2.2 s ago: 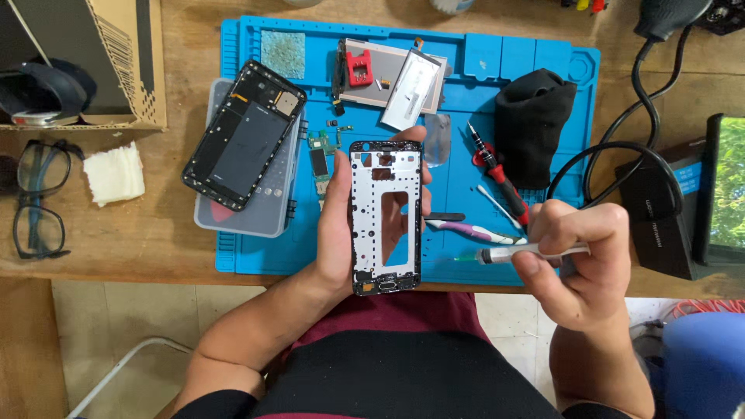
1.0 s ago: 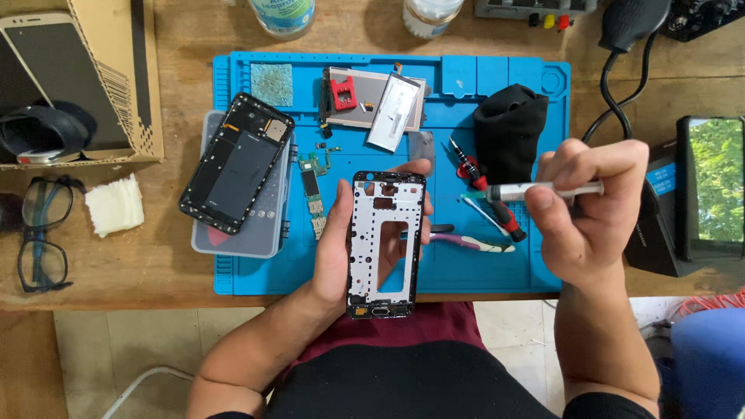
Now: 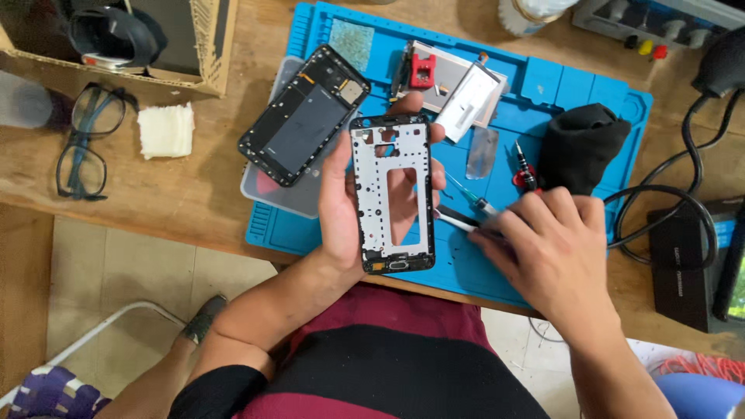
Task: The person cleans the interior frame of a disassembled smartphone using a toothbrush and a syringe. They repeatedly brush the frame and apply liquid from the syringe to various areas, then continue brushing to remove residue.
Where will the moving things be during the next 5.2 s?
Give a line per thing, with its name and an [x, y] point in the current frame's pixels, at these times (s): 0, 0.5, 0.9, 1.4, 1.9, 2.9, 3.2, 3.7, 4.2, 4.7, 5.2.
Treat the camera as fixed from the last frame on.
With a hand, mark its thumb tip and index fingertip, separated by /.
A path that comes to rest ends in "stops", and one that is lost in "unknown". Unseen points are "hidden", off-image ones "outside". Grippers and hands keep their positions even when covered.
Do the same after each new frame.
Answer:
smartphone mid-frame: [392, 193] [396, 194] [424, 219] [423, 217] [439, 226] [448, 246] [445, 241] [435, 235] [431, 229] [430, 220] [418, 205]
purple and white toothbrush: [468, 225] [543, 216] [513, 229] [497, 254] [542, 197] [497, 200] [507, 207] [469, 236] [475, 230] [444, 276] [441, 274]
left hand: [349, 134]/[421, 102] [347, 130]/[426, 108] [394, 145]/[472, 146] [397, 146]/[468, 147] [410, 155]/[479, 152] [420, 180]/[496, 181] [413, 170]/[489, 174] [406, 159]/[478, 163] [419, 158]/[477, 166] [409, 152]/[470, 158] [379, 142]/[463, 164]
right hand: [468, 236]/[497, 231] [557, 230]/[561, 219] [526, 237]/[530, 238] [514, 250]/[523, 248] [545, 204]/[553, 205] [505, 208]/[511, 209] [512, 211]/[521, 214] [475, 240]/[501, 249] [475, 231]/[500, 236] [451, 268]/[484, 270] [450, 280]/[473, 279]

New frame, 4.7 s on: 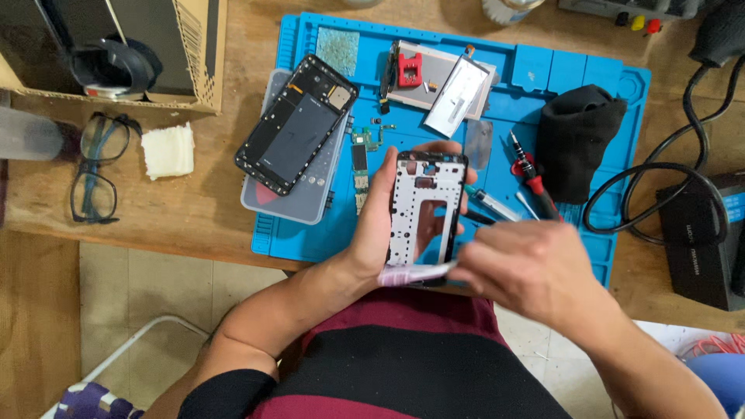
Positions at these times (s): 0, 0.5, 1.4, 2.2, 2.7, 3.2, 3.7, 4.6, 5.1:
smartphone mid-frame: [425, 216] [413, 203] [410, 197] stops
purple and white toothbrush: [442, 271] [442, 270] [471, 268] [457, 264] [440, 276] [448, 268] [437, 279] [494, 231] [492, 260]
left hand: [398, 151]/[460, 151] [369, 144]/[455, 158] [367, 136]/[451, 153] [358, 137]/[441, 146] [355, 136]/[440, 146] [361, 134]/[444, 146] [358, 138]/[442, 148] [371, 136]/[446, 141] [362, 134]/[437, 142]
right hand: [451, 263]/[485, 263] [451, 275]/[475, 272] [475, 274]/[496, 270] [462, 272]/[480, 270] [447, 278]/[469, 276] [446, 275]/[469, 276] [444, 279]/[463, 278] [505, 239]/[520, 241] [492, 265]/[506, 265]

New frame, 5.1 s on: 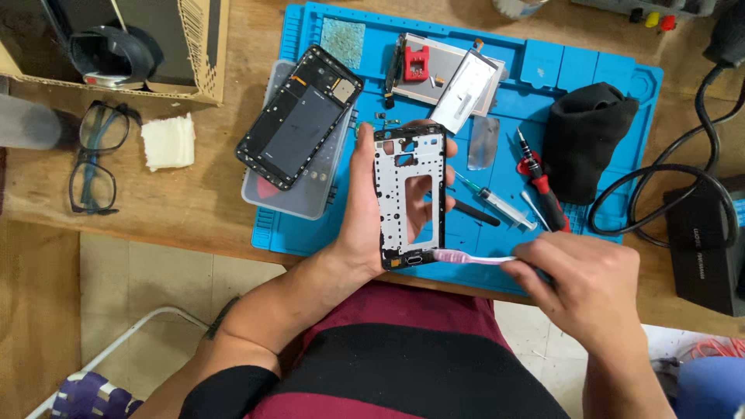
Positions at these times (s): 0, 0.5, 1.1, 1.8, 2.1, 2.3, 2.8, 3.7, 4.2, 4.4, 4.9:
smartphone mid-frame: [411, 196] [421, 202] [439, 229] [446, 241] [449, 242] [444, 240] [443, 240] [428, 232] [434, 235] [430, 234] [421, 228]
purple and white toothbrush: [496, 260] [454, 276] [535, 213] [494, 201] [501, 202] [512, 194] [498, 202] [505, 198] [502, 201] [474, 201] [504, 194]
left hand: [367, 129]/[444, 138] [378, 132]/[463, 154] [408, 150]/[480, 157] [425, 159]/[490, 175] [425, 161]/[490, 176] [421, 159]/[485, 174] [418, 156]/[486, 172] [401, 152]/[469, 162] [401, 156]/[469, 166] [396, 156]/[464, 165] [390, 153]/[459, 160]
right hand: [496, 265]/[510, 265] [463, 279]/[485, 275] [549, 220]/[556, 211] [512, 206]/[521, 204] [520, 206]/[528, 207] [534, 202]/[541, 205] [516, 207]/[526, 206] [515, 208]/[526, 213] [511, 208]/[522, 213] [489, 207]/[503, 213] [508, 207]/[521, 213]

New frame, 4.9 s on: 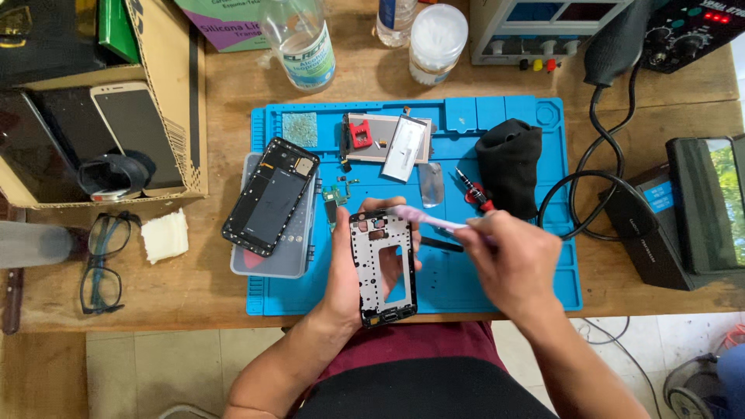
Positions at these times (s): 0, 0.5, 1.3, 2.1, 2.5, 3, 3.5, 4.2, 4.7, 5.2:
smartphone mid-frame: [383, 267] [391, 269] [383, 256] [371, 241] [366, 238] [350, 237] [363, 240] [399, 258] [399, 263] [405, 265]
purple and white toothbrush: [449, 225] [443, 227] [411, 298] [412, 311] [415, 303] [450, 276] [443, 297] [468, 222] [480, 229] [436, 271]
left hand: [345, 210]/[403, 204] [348, 208]/[405, 205] [345, 198]/[402, 187] [316, 197]/[393, 197] [313, 197]/[389, 196] [295, 199]/[374, 195] [310, 196]/[389, 198] [359, 207]/[399, 204] [361, 208]/[408, 204] [361, 205]/[413, 209]
right hand: [455, 234]/[468, 237] [450, 233]/[461, 236] [418, 288]/[430, 284] [423, 307]/[435, 296] [425, 301]/[437, 290] [452, 283]/[465, 278] [451, 295]/[463, 286] [481, 230]/[502, 226] [481, 236]/[502, 234] [449, 254]/[466, 256]

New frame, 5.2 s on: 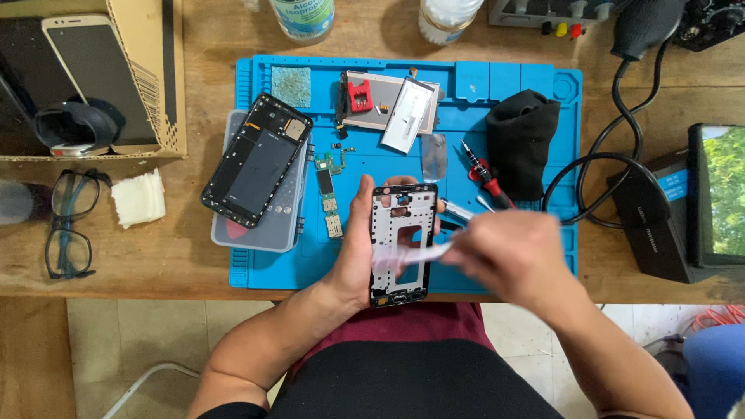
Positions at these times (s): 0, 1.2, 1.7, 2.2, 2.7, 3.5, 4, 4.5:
smartphone mid-frame: [403, 244] [402, 250] [400, 253] [405, 255] [401, 258] [395, 254] [382, 251] [381, 243]
purple and white toothbrush: [435, 253] [462, 190] [473, 210] [458, 214] [436, 216] [432, 213] [448, 212] [462, 204]
left hand: [359, 178]/[415, 185] [373, 186]/[425, 189] [368, 188]/[430, 190] [379, 191]/[439, 198] [373, 186]/[436, 194] [357, 180]/[425, 189] [344, 176]/[409, 183] [321, 180]/[400, 171]
right hand: [451, 235]/[469, 238] [468, 203]/[489, 203] [479, 213]/[498, 210] [467, 217]/[486, 214] [447, 218]/[466, 217] [444, 216]/[458, 215] [461, 215]/[473, 211] [472, 204]/[484, 201]

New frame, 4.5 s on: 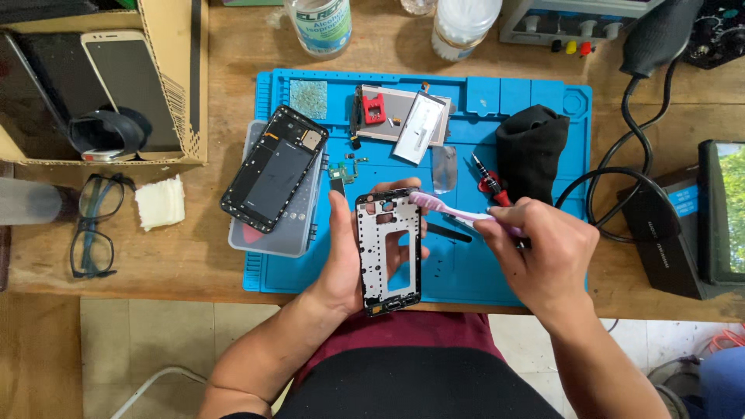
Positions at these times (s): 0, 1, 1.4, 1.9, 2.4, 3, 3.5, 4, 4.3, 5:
smartphone mid-frame: [390, 251] [382, 243] [365, 240] [368, 245] [377, 237] [431, 206] [391, 230] [380, 244] [386, 246] [388, 245]
purple and white toothbrush: [470, 215] [411, 288] [454, 289] [449, 279] [440, 296] [500, 262] [455, 269] [512, 216] [456, 222] [442, 252]
left hand: [334, 189]/[410, 182] [347, 175]/[410, 174] [324, 169]/[388, 162] [326, 174]/[391, 174] [330, 176]/[383, 164] [343, 184]/[371, 153] [320, 193]/[380, 137] [344, 176]/[412, 160] [360, 181]/[425, 171] [362, 183]/[427, 165]
right hand: [481, 216]/[493, 213] [427, 290]/[427, 276] [469, 286]/[478, 276] [463, 282]/[480, 275] [425, 319]/[437, 277] [471, 267]/[490, 268] [433, 284]/[443, 272] [524, 235]/[520, 226] [478, 234]/[484, 217] [464, 261]/[450, 248]

